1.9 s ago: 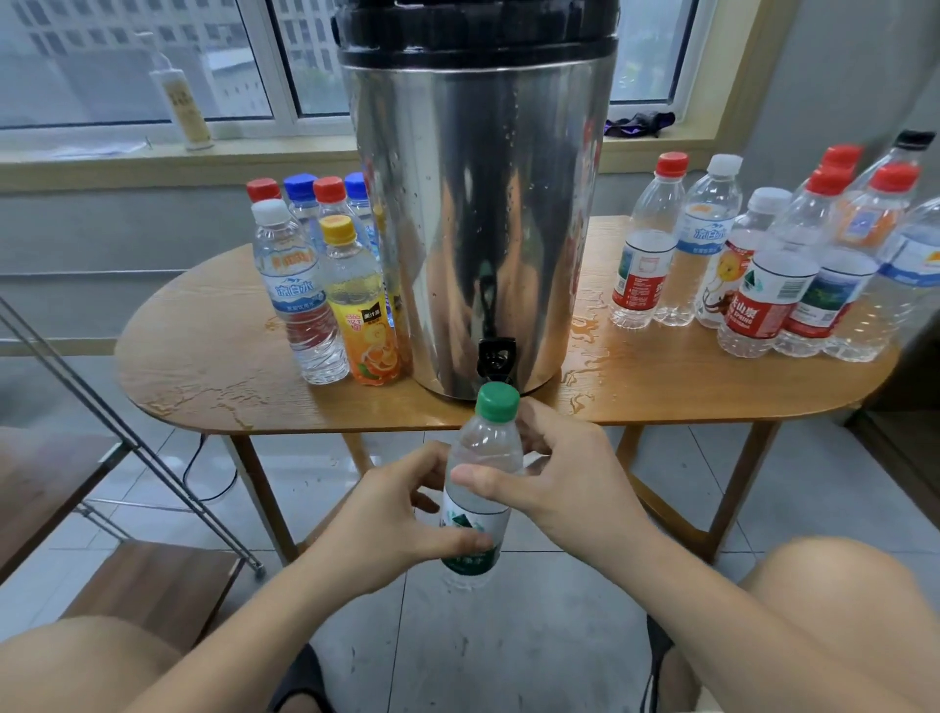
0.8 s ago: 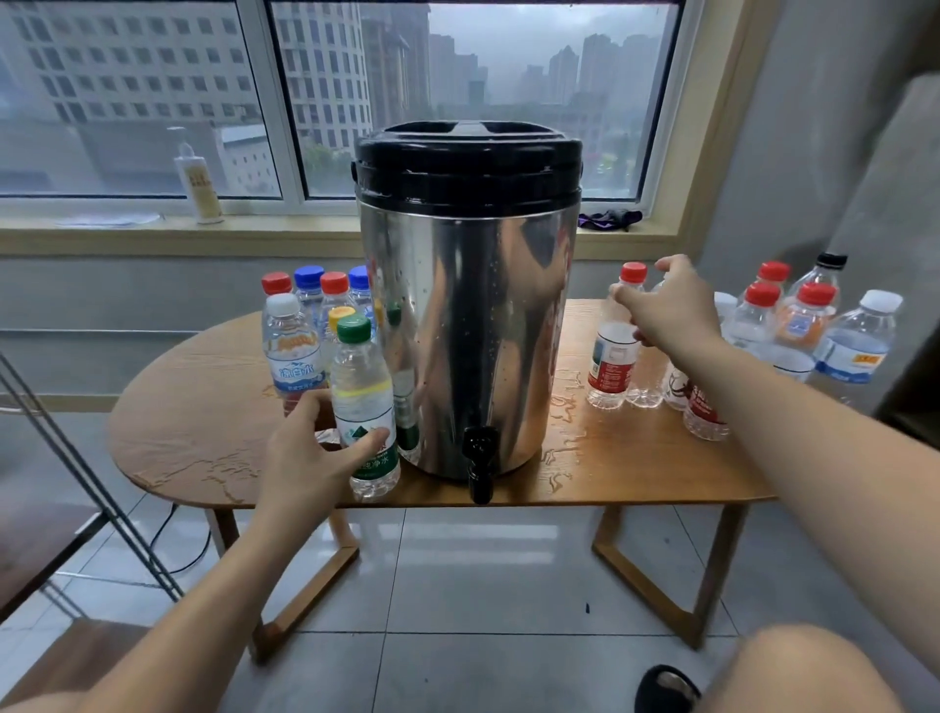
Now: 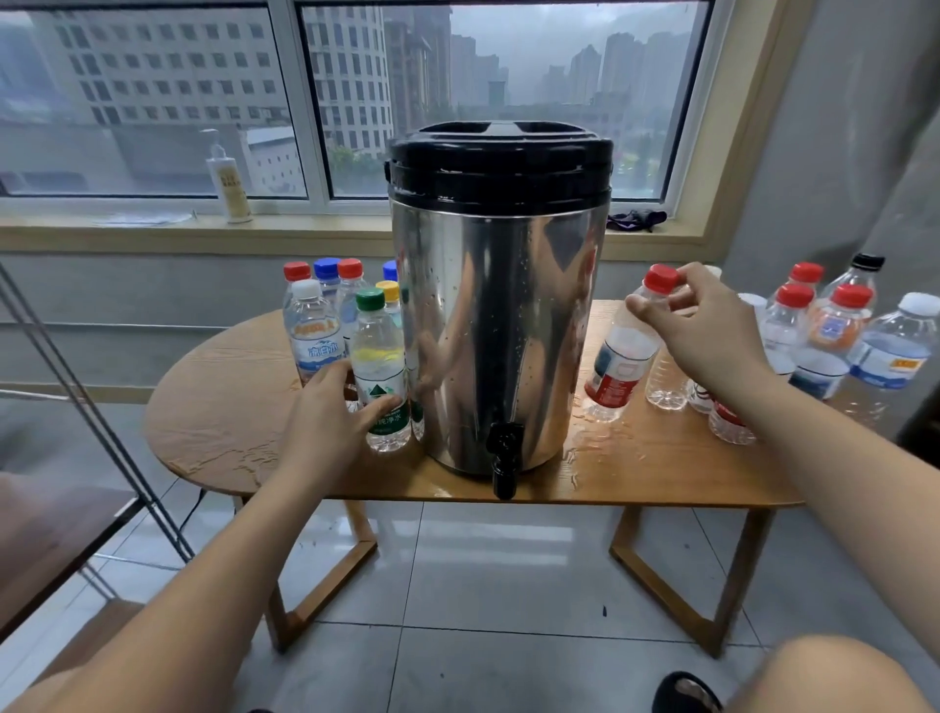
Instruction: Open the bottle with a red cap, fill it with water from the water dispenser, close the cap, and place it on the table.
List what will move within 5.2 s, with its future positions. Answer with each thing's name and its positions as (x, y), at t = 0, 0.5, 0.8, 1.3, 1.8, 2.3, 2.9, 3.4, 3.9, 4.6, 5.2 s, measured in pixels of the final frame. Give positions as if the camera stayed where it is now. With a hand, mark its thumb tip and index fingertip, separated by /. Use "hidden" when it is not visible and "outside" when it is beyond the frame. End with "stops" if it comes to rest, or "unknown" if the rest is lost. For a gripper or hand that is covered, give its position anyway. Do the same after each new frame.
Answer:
red-capped bottle with red label: (627, 347) (589, 446) (546, 521) (497, 612) (524, 602) (512, 591) (514, 588) (519, 585) stops
red bottle cap: (661, 278) (619, 362) (566, 442) (495, 543) (474, 528) (455, 530) (461, 525) (424, 480) (427, 475) hidden hidden
left hand: (397, 396)/(361, 362) (392, 425)/(351, 384) (434, 474)/(406, 433) (503, 549)/(490, 517) (477, 537)/(491, 508) (489, 527)/(460, 542) (474, 540)/(475, 509) (444, 494)/(429, 468) (469, 460)/(469, 453) (497, 402)/(492, 447) (492, 403)/(489, 447)
right hand: (635, 296)/(656, 292) (591, 391)/(612, 382) (541, 472)/(558, 459) (480, 579)/(496, 552) (474, 599)/(490, 536) (470, 608)/(485, 536) (467, 602)/(490, 528) (481, 581)/(505, 525) (484, 572)/(512, 521) stops

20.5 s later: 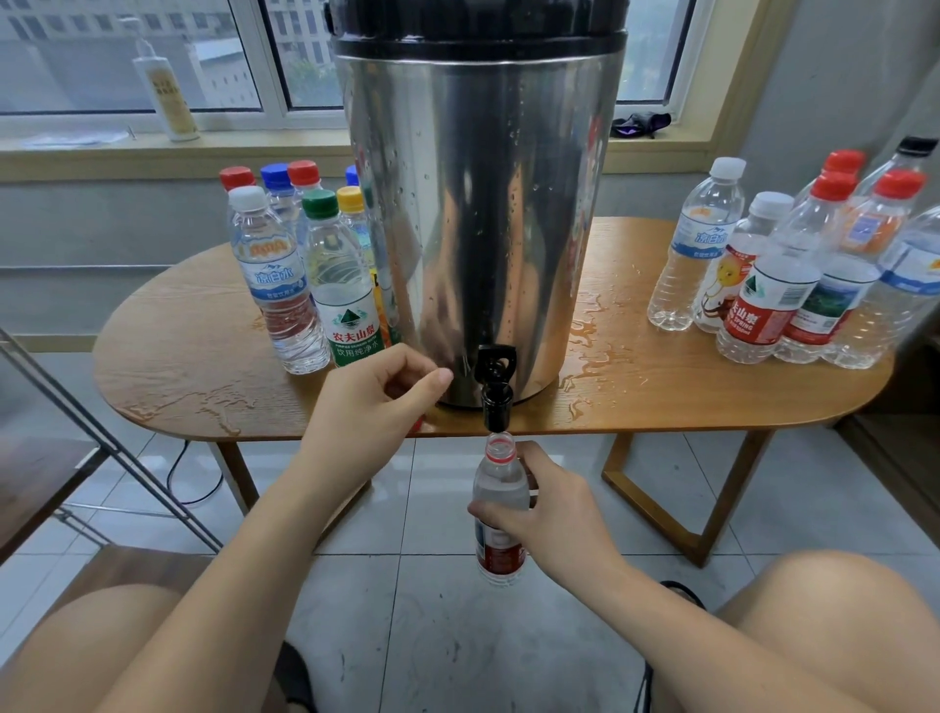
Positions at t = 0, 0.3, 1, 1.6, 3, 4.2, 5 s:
red-capped bottle with red label: (501, 510) (496, 515) (485, 525) (489, 532) (494, 534) (416, 425) (352, 328)
red bottle cap: (423, 426) (406, 416) (472, 461) (477, 468) (478, 469) (414, 333) (329, 236)
left hand: (444, 373)/(442, 385) (426, 425)/(418, 397) (481, 471)/(477, 450) (489, 483)/(493, 449) (486, 477)/(488, 447) (433, 462)/(409, 403) (384, 381)/(331, 319)
right hand: (470, 504)/(498, 452) (466, 509)/(492, 458) (454, 532)/(474, 468) (454, 537)/(477, 474) (457, 533)/(477, 469) (474, 416)/(484, 357) (701, 186)/(757, 151)

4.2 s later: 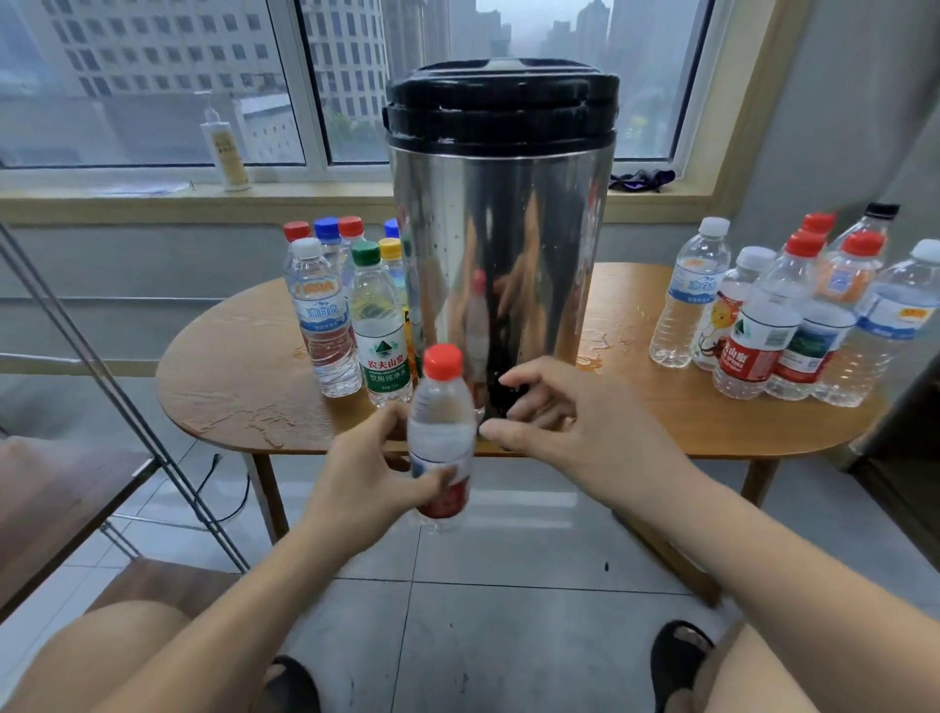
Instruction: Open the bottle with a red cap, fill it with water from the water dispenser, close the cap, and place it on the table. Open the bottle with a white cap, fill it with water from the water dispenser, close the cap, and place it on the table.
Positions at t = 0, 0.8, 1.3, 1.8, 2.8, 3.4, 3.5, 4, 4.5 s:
green-capped bottle with green label: (379, 326) (379, 326) (347, 294) (339, 305) stops
red-capped bottle with red label: (441, 438) (387, 357) (386, 341) (386, 326) (379, 317) stops
red bottle cap: (442, 360) (373, 281) (371, 268) (370, 253) (364, 247) stops
white-capped bottle with blue label: (690, 293) (690, 293) (689, 291) (675, 297) (562, 442) (524, 555) (521, 564) (529, 585) (537, 551)
white bottle cap: (714, 226) (714, 226) (712, 225) (682, 237) (568, 351) (505, 486) (499, 494) (494, 501) (492, 491)
white-capped bottle with blue label: (325, 319) (325, 319) (308, 309) (292, 310) (285, 316) stops
left hand: (453, 471)/(434, 420) (411, 403)/(369, 348) (409, 392)/(369, 338) (402, 376)/(363, 340) (426, 400)/(403, 378) (511, 500)/(505, 471) (506, 503)/(514, 479) (502, 499)/(500, 493) (504, 503)/(505, 468)
right hand: (491, 427)/(500, 381) (689, 242)/(738, 213) (686, 263)/(714, 261) (662, 276)/(698, 254) (550, 409)/(576, 369) (502, 534)/(516, 501) (499, 545)/(514, 514) (490, 553)/(499, 514) (492, 544)/(512, 497)

